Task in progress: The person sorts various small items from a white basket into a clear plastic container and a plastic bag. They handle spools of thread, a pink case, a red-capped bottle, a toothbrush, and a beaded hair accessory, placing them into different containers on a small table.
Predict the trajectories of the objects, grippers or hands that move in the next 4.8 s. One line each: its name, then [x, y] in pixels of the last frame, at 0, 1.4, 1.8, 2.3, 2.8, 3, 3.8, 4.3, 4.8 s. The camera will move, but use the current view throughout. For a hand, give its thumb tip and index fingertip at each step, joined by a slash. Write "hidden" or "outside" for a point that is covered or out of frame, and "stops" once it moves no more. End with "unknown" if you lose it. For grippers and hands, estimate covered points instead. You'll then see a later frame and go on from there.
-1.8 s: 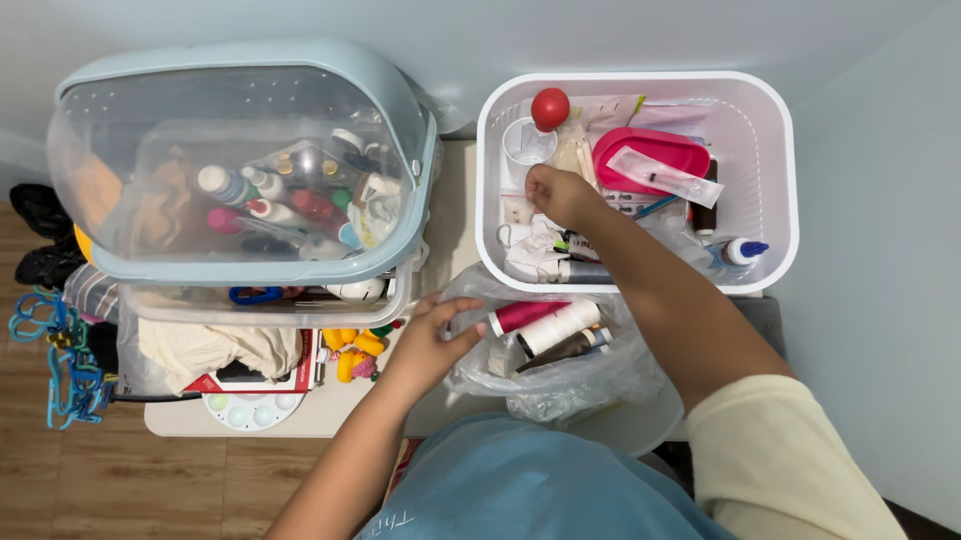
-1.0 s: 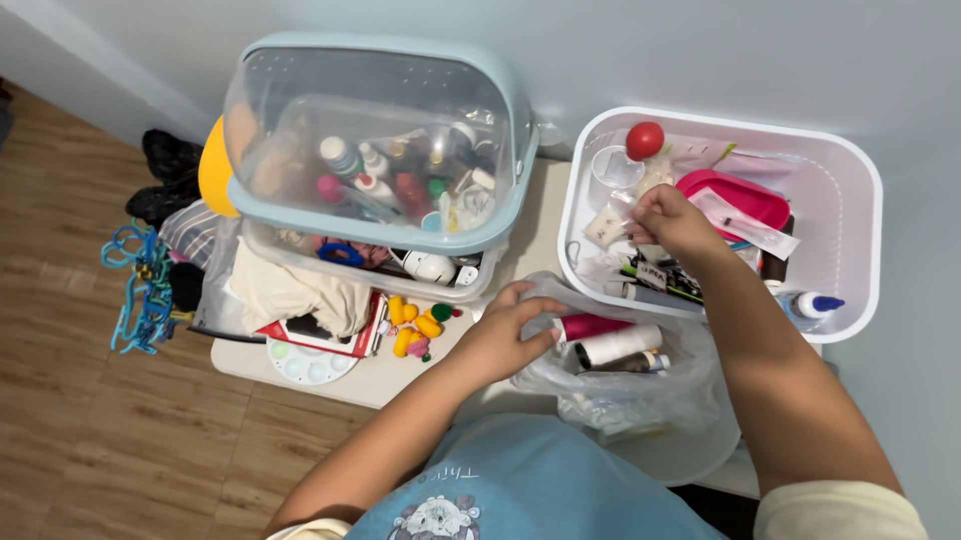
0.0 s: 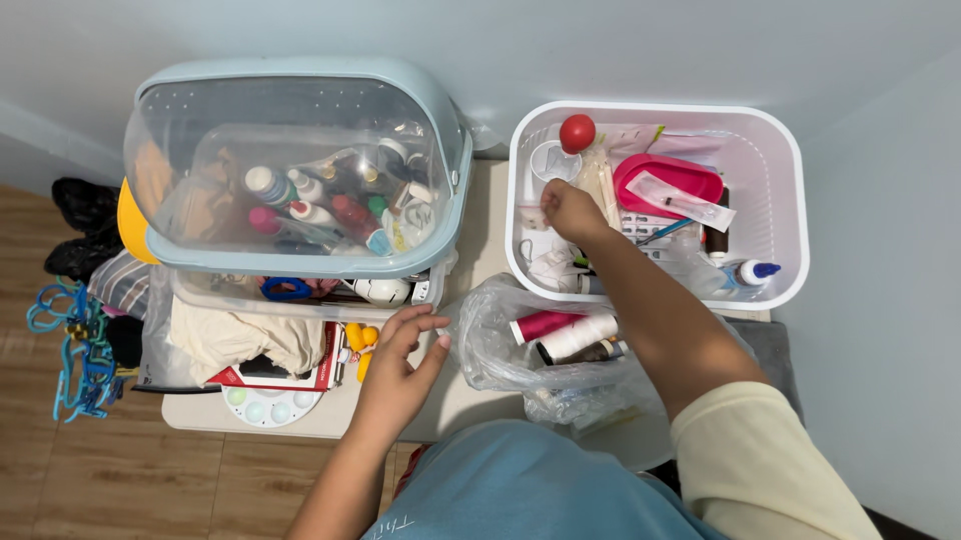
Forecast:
small clear packet with white item: [535, 218] hidden hidden hidden [408, 291] [408, 291] [408, 291] hidden hidden
small white cloth: [551, 264] [551, 264] [551, 264] [551, 264] [551, 264] [543, 264] [539, 245] [525, 258] [476, 292]
left hand: [447, 342]/[444, 322] [355, 423]/[356, 409] [336, 443]/[336, 425] [353, 428]/[355, 408] [412, 394]/[415, 376] [433, 373]/[441, 360] [515, 257]/[496, 226] [445, 221]/[472, 238] [352, 244]/[394, 230]
right hand: [545, 208]/[542, 206] [285, 307]/[300, 288] [314, 238]/[326, 233] [355, 247]/[361, 231] [521, 231]/[532, 232] [565, 265]/[550, 247] [560, 230]/[548, 223] [614, 231]/[602, 238] [582, 255]/[566, 250]

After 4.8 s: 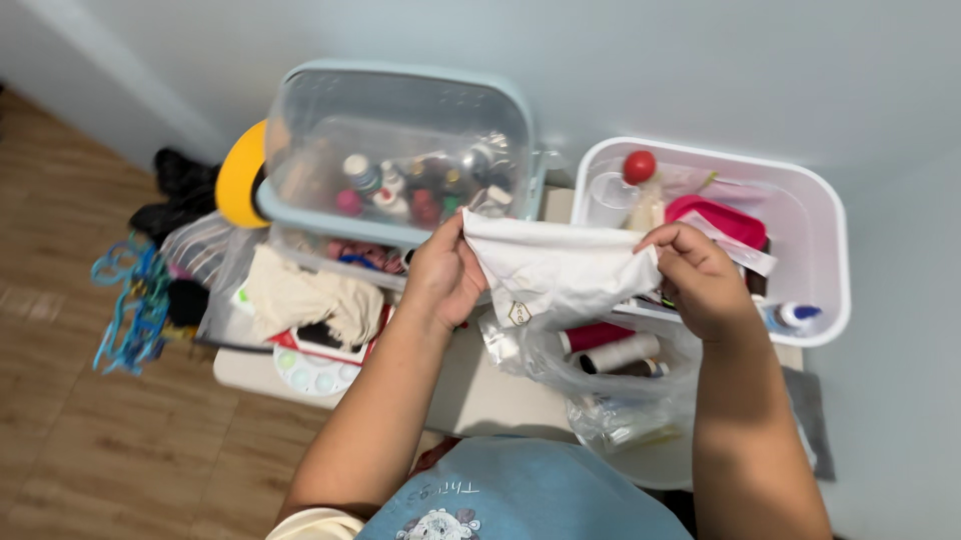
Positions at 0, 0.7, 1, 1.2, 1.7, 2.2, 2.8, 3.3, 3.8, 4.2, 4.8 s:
small white cloth: [559, 270] [138, 285] [157, 241] [156, 194] hidden hidden hidden hidden hidden [202, 208] [202, 208]
syringe in wrapper: [731, 247] [731, 247] [731, 247] [731, 247] [731, 247] [693, 237] [726, 288] [716, 353] [665, 460] stops
pink oval lid: [716, 224] [716, 224] [716, 224] [716, 224] [716, 224] [716, 224] [716, 224] [716, 224] [716, 224] [694, 215] [727, 205]
left hand: [464, 208]/[498, 206] [99, 274]/[118, 264] [137, 241]/[124, 233] [179, 218]/[173, 211] [247, 143]/[231, 134] [630, 247]/[634, 240] [699, 259]/[673, 252] [756, 354]/[775, 313] [617, 253]/[614, 233] [547, 286]/[546, 279] [630, 271]/[602, 204]
right hand: [656, 257]/[641, 251] [451, 260]/[434, 246] [441, 273]/[428, 267] [439, 278]/[430, 268] [729, 296]/[719, 302] [725, 267]/[726, 251] [747, 320]/[755, 296] [729, 402]/[754, 382] [756, 401]/[777, 413] [706, 225]/[716, 195] [777, 201]/[783, 218]

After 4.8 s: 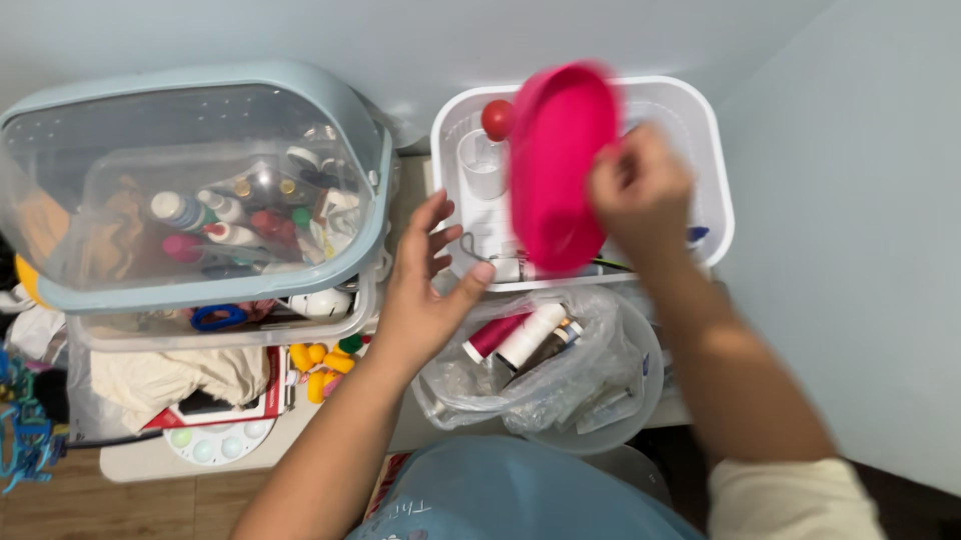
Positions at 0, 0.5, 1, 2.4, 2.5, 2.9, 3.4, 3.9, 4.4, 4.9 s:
pink oval lid: [563, 168] [303, 469] [381, 422] [331, 477] [331, 477] [377, 401] [409, 399] stops
clear cup with red ball top: [486, 150] [486, 150] [486, 150] [356, 367] [327, 385] [304, 442] [315, 412] [302, 416] stops
folded white paper: [597, 128] [597, 128] [597, 128] [597, 128] [597, 128] [597, 128] [597, 128] [597, 128] [595, 123] [544, 196]
left hand: [481, 274]/[435, 208] [285, 447]/[279, 412] [369, 421]/[342, 409] [374, 422]/[296, 329] [348, 434]/[273, 353] [347, 451]/[288, 428] [356, 437]/[275, 409] [239, 450]/[184, 464] [309, 390]/[268, 386] [344, 357]/[305, 335]
right hand: [610, 149]/[620, 166] [658, 208]/[643, 219] [584, 214]/[580, 221] [416, 422]/[369, 411] [399, 435]/[348, 425] [405, 469]/[391, 459] [459, 246]/[455, 241] [521, 144]/[522, 122] [540, 151]/[543, 127] [571, 139]/[559, 125]

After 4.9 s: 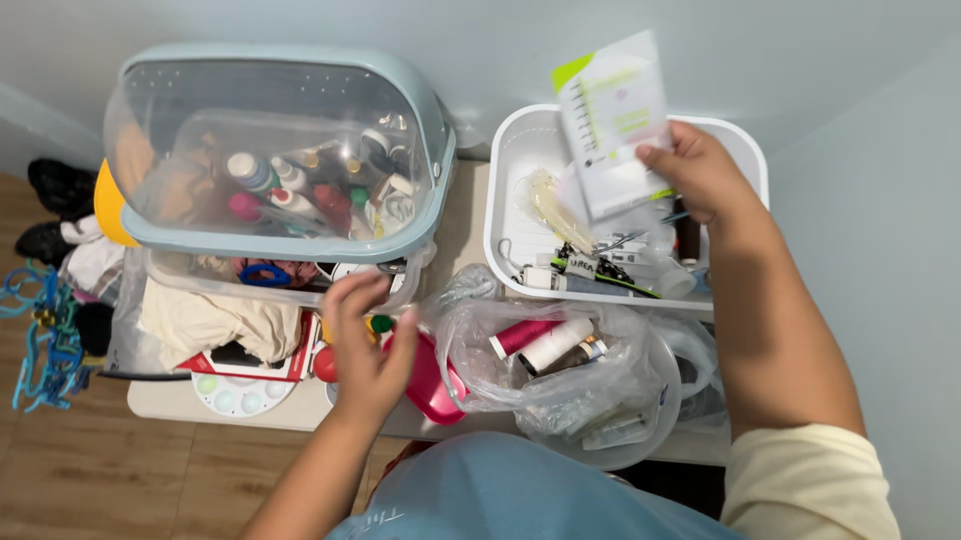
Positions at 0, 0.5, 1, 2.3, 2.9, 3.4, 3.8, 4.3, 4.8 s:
milk storage pouch with green corner: [614, 126] [605, 170] [654, 203] [709, 303] [705, 309] [673, 345] [655, 346] [639, 391] [713, 417]
folded white paper: [601, 202] [568, 277] [553, 264] [484, 277] [443, 300] [236, 315] [51, 372] [30, 391] [211, 376]
left hand: [410, 312]/[383, 284] [550, 275]/[536, 214] [533, 243]/[545, 238] [443, 251]/[467, 253] [477, 286]/[482, 310] [258, 287]/[297, 279] [94, 374]/[102, 361] [77, 384]/[94, 364] [225, 349]/[247, 344]
right hand: [643, 149]/[633, 135] [623, 182]/[606, 163] [683, 191]/[658, 182] [804, 243]/[771, 239] [771, 254]/[765, 248] [744, 324]/[753, 316] [710, 351]/[713, 334] [721, 352]/[726, 342] [799, 398]/[812, 395]

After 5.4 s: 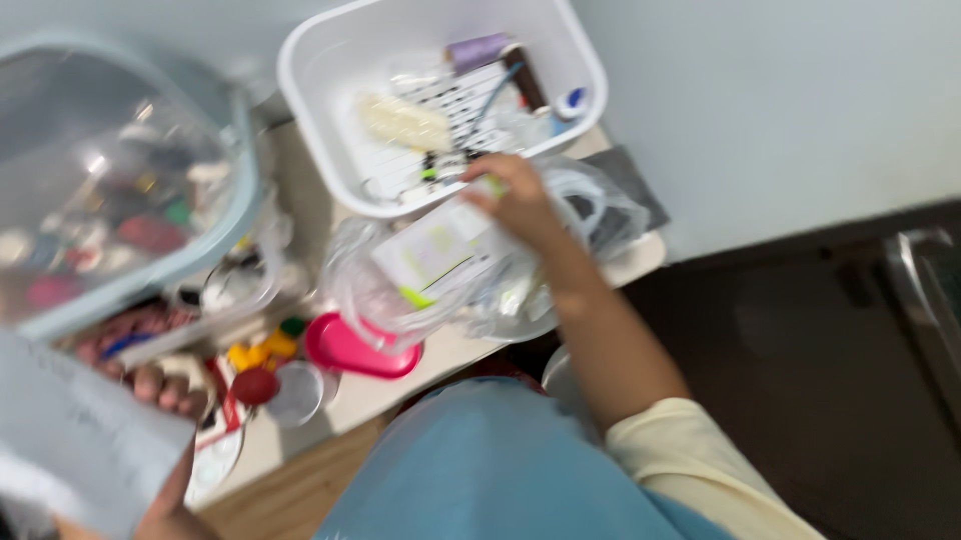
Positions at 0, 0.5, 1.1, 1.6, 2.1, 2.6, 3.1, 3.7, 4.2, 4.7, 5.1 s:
milk storage pouch with green corner: [438, 249] [402, 244] stops
folded white paper: [83, 435] [315, 250] [433, 274] [488, 281] [558, 253] [609, 230] [609, 205] [595, 230] stops
clear plastic bag: [598, 207] [603, 193] [620, 217] [614, 198] [591, 209] stops
thin blue stick: [494, 98] [494, 98] [494, 98] [494, 98] [494, 98] [494, 98] [494, 98] [465, 140] [630, 141] [587, 205] hidden
left hand: [90, 396]/[122, 388] [299, 270]/[312, 253] [421, 262]/[431, 254] [461, 270]/[469, 269] [536, 252]/[526, 235] [602, 234]/[587, 207] [460, 266]/[456, 268] [413, 289]/[412, 278] [439, 235]/[444, 237] [452, 269]/[455, 270] [296, 298]/[312, 302]
right hand: [464, 197]/[469, 178] [651, 189]/[656, 187] [731, 166]/[727, 162] [603, 238]/[602, 224] [633, 196]/[598, 196] [618, 227]/[628, 198] [602, 200]/[623, 171] [477, 116]/[472, 119] [663, 141]/[662, 136] [603, 200]/[593, 174] [450, 186]/[420, 195]

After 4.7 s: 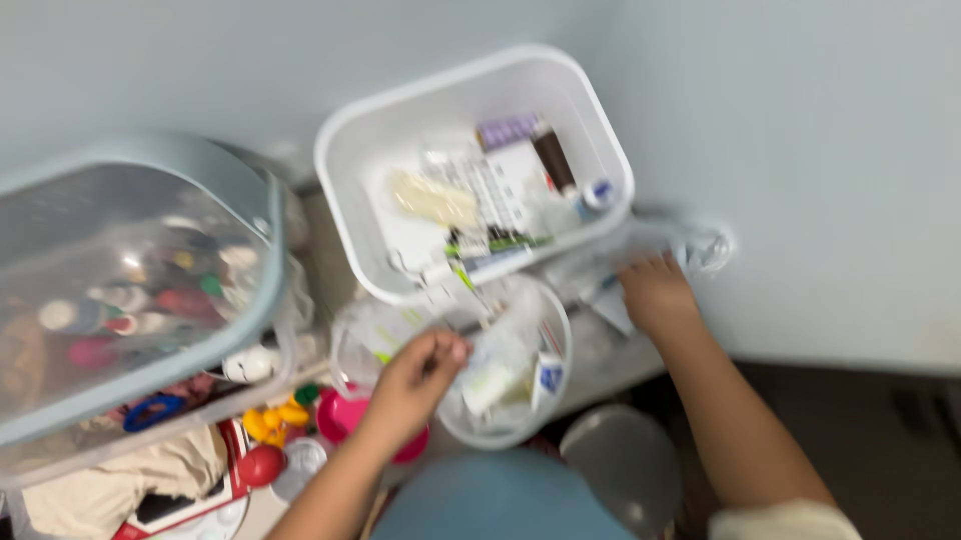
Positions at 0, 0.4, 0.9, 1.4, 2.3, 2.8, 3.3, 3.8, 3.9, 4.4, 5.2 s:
small packet labelled UREA: [473, 245] [467, 239] [462, 233] [413, 235] hidden hidden hidden [129, 432] [130, 427] [137, 423] [115, 457]
clear box with blue-rimmed domed lid: [123, 285] [123, 285] [123, 285] [123, 285] [65, 268] [42, 278] [38, 280] [0, 284] outside outside outside
left hand: [460, 354]/[464, 353] [303, 377]/[318, 379] [88, 523]/[106, 506] [83, 457]/[27, 452] [19, 453]/outside [21, 457]/outside [39, 443]/outside [26, 441]/outside [25, 440]/outside [29, 433]/outside [137, 471]/[103, 420]
right hand: [624, 283]/[616, 255] [470, 254]/[440, 259] [479, 236]/[458, 236] [428, 241]/[411, 222] [221, 308]/[234, 292] [244, 304]/[252, 286] [194, 337]/[198, 345] [179, 421]/[185, 417] [179, 414]/[185, 412] [187, 407]/[190, 407] [142, 462]/[144, 442]

